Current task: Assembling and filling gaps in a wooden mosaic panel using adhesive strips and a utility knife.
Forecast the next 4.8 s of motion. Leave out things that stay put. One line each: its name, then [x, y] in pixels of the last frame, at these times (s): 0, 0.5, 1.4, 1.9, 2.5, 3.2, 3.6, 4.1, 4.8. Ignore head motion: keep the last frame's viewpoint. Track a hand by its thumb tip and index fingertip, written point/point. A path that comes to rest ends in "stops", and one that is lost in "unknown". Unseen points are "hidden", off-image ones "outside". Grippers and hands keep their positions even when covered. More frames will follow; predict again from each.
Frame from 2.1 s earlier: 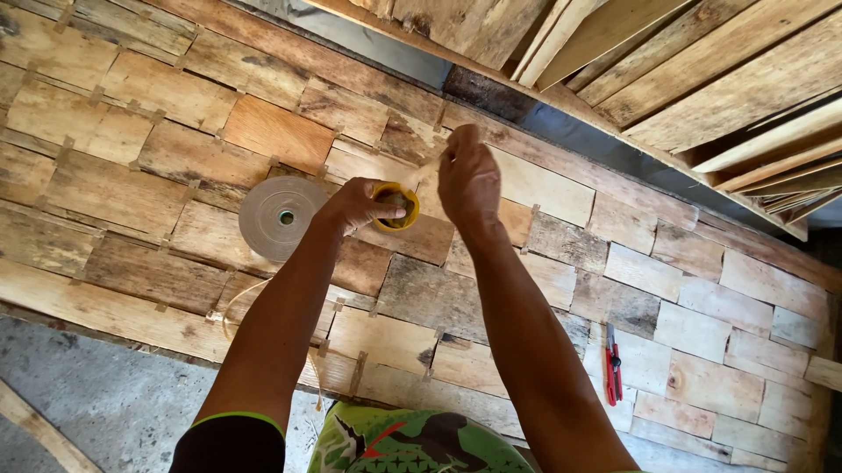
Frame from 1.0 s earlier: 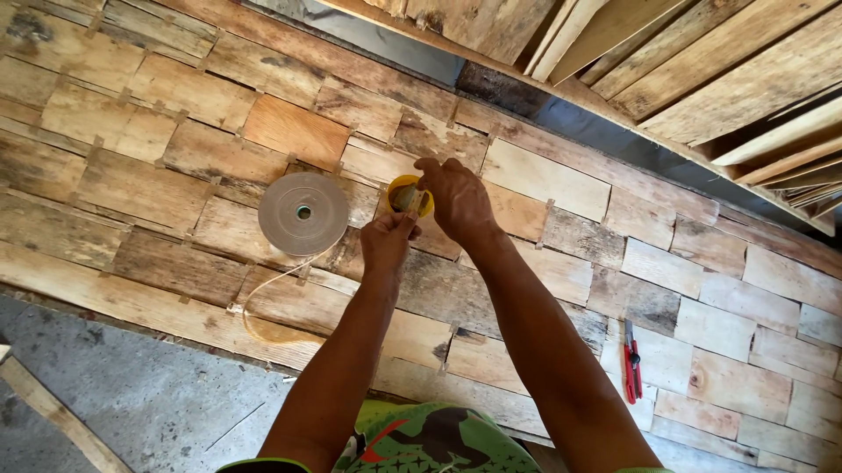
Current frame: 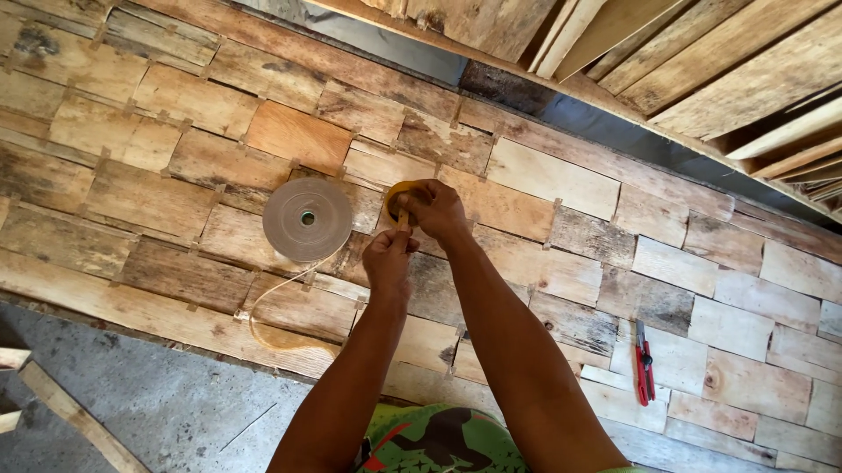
yellow plastic cup with sponge: [405, 202] [404, 199] [567, 191] [557, 191] [553, 207] stops
red utility knife: [643, 363] [643, 363] [643, 363] [643, 363] [643, 363] [625, 348] [616, 345] [598, 343] [658, 359]
short strip of brown adhesive tape: [403, 221] [367, 275] [380, 335] [420, 387] [442, 331] [494, 334] [557, 374] [587, 374] [585, 366]
left hand: [405, 226]/[408, 234] [369, 287]/[374, 295] [391, 355]/[393, 349] [433, 405]/[425, 392] [443, 350]/[444, 338] [485, 357]/[490, 350] [550, 396]/[554, 392] [583, 393]/[584, 385] [587, 383]/[578, 375]
right hand: [400, 199]/[412, 189] [392, 222]/[420, 165] [549, 202]/[597, 170] [544, 218]/[602, 165] [587, 389]/[603, 378] [619, 369]/[638, 355] [614, 361]/[628, 345] [600, 358]/[608, 351] [661, 373]/[669, 368]

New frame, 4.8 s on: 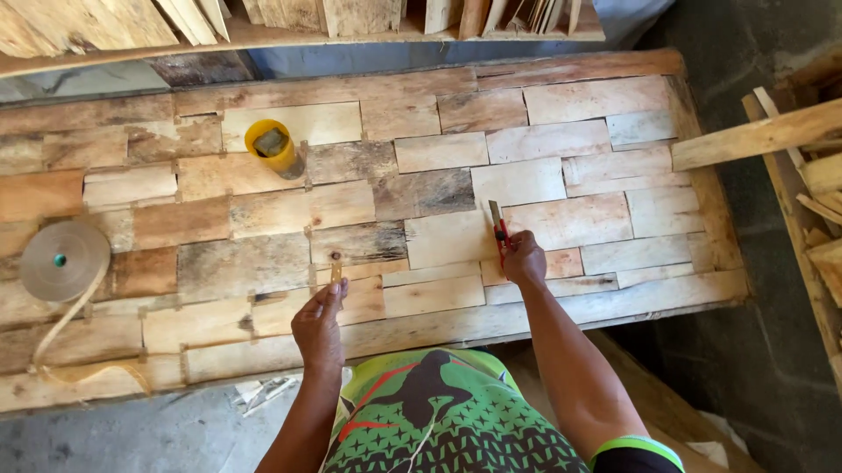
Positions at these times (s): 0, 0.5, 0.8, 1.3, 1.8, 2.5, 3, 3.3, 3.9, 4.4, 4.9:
red utility knife: [501, 234] [519, 228] [521, 220] [526, 210] stops
short strip of brown adhesive tape: [335, 272] [410, 244] [426, 225] [424, 228] [415, 227] [398, 216] [399, 216] [402, 215] [398, 210] stops
left hand: [336, 287]/[338, 284] [414, 255]/[408, 254] [436, 238]/[433, 239] [428, 235]/[427, 239] [419, 231]/[417, 238] [399, 219]/[409, 231] [410, 237]/[409, 246] [408, 234]/[407, 247] [397, 211]/[410, 227] [394, 214]/[407, 227] [395, 212]/[402, 225]
right hand: [505, 247]/[514, 238] [525, 234]/[531, 225] [507, 224]/[512, 221] [428, 215]/[424, 205] [412, 217]/[408, 202] [397, 206]/[396, 188] [397, 204]/[395, 183] [399, 199]/[394, 183] [400, 206]/[394, 185] [402, 201]/[394, 186] [405, 198]/[391, 187]

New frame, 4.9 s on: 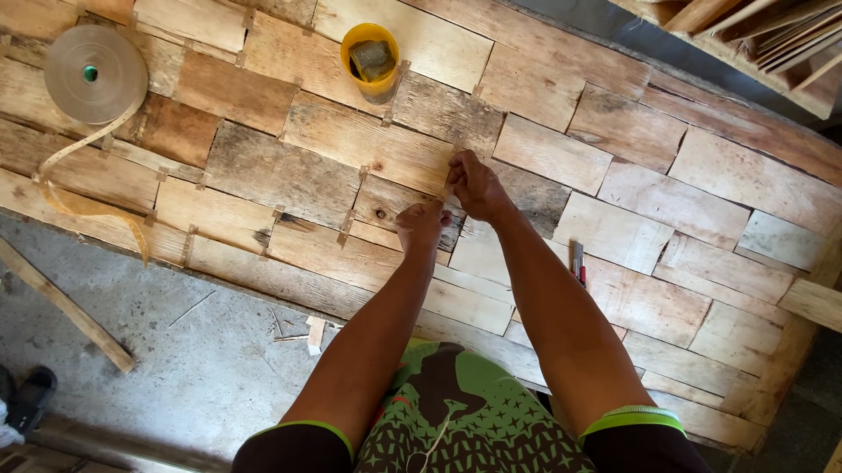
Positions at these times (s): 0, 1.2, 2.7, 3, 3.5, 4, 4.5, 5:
red utility knife: [579, 268] [579, 268] [577, 283] [575, 284] [572, 278] [466, 214] [459, 210] [461, 210]
short strip of brown adhesive tape: [445, 192] [442, 195] [436, 193] stops
left hand: [441, 194]/[441, 213] [442, 191]/[439, 223] [433, 192]/[428, 218] [427, 185]/[430, 204] [426, 193]/[427, 200] stops
right hand: [460, 185]/[451, 165] [442, 188]/[452, 164] [553, 293]/[588, 282] [555, 292]/[589, 283] [562, 289]/[581, 281] [471, 227]/[478, 212] [466, 224]/[471, 206] [463, 223]/[471, 207]

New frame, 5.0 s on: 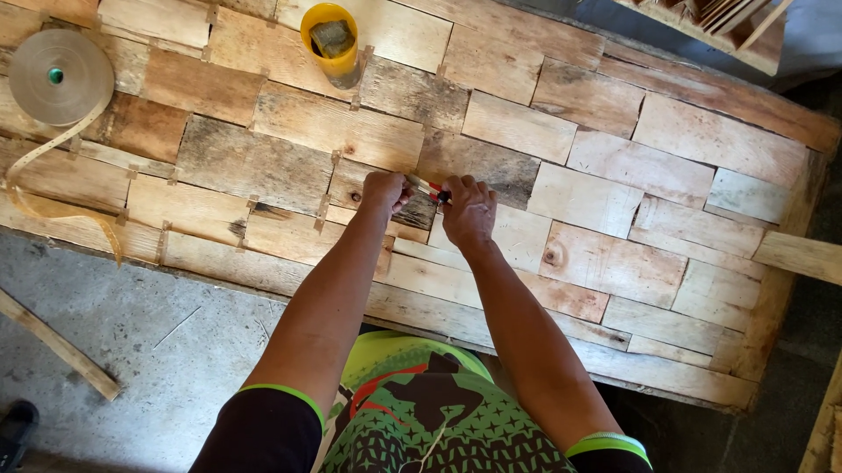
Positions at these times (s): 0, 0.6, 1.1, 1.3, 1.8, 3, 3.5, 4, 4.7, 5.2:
red utility knife: [437, 193] [439, 199] [498, 173] [503, 183] stops
short strip of brown adhesive tape: [408, 184] [409, 183] [375, 193] [375, 196] [380, 206] [442, 248] [432, 231] [431, 227] [437, 223] [434, 220]
left hand: [403, 179]/[410, 186] [402, 178]/[406, 186] [362, 173]/[380, 183] [358, 176]/[380, 184] [370, 186]/[382, 196] [440, 245]/[442, 242] [434, 233]/[434, 241] [426, 224]/[433, 236] [430, 229]/[429, 242] [427, 220]/[433, 243]
right hand: [441, 208]/[448, 192] [445, 211]/[449, 197] [492, 195]/[508, 175] [454, 202]/[427, 177] [452, 209]/[445, 203] [445, 247]/[457, 234] [437, 223]/[445, 205] [433, 216]/[440, 202] [438, 208]/[454, 190] [432, 222]/[448, 199]

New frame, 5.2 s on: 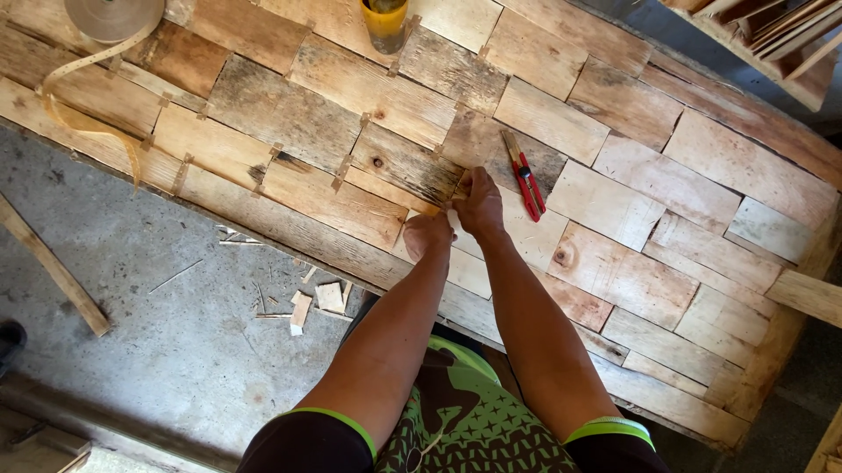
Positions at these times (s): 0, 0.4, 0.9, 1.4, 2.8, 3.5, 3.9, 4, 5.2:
red utility knife: [525, 175] [525, 175] [525, 175] [525, 170] [472, 230] [517, 201] [513, 194] [517, 208] [516, 201]
short strip of brown adhesive tape: [449, 205] [447, 208] [445, 208] [441, 210] [439, 211] [404, 208] [353, 235] [363, 234] [370, 232]
left hand: [442, 205]/[443, 229] [439, 203]/[437, 230] [432, 201]/[438, 218] [435, 210]/[441, 213] [431, 208]/[435, 212] [401, 207]/[410, 213] [348, 234]/[354, 239] [360, 231]/[364, 235] [388, 239]/[367, 225]
right hand: [447, 204]/[466, 183] [448, 197]/[467, 184] [451, 208]/[464, 184] [513, 193]/[539, 168] [481, 248]/[485, 232] [515, 227]/[530, 210] [491, 226]/[508, 202] [456, 228]/[455, 214] [510, 215]/[524, 199]

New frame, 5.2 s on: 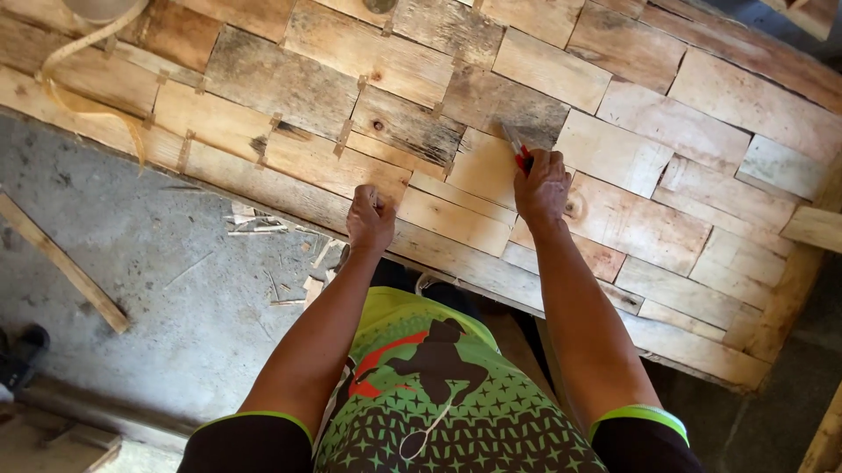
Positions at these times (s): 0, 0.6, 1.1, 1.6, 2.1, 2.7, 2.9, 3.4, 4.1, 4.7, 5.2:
red utility knife: [522, 158] [416, 236] [392, 235] [398, 224] [399, 228] [539, 248] [538, 246] [531, 236] [533, 233] [584, 250] [577, 246]
short strip of brown adhesive tape: [379, 201] hidden hidden [412, 172] [412, 172] [413, 173] [416, 173] [414, 171] hidden hidden hidden
left hand: [397, 207]/[376, 194] [390, 187]/[387, 169] [419, 193]/[416, 165] [419, 190]/[415, 161] [420, 193]/[414, 162] [421, 192]/[413, 163] [422, 193]/[416, 163] [423, 192]/[419, 163] [418, 193]/[406, 161] [411, 197]/[398, 167] [405, 198]/[391, 169]
right hand: [517, 172]/[531, 155] [413, 252]/[429, 235] [391, 251]/[404, 232] [390, 265]/[406, 234] [396, 262]/[403, 235] [510, 241]/[517, 243] [506, 240]/[513, 243] [507, 237]/[512, 236] [502, 243]/[507, 241] [550, 256]/[557, 249] [495, 200]/[496, 196]

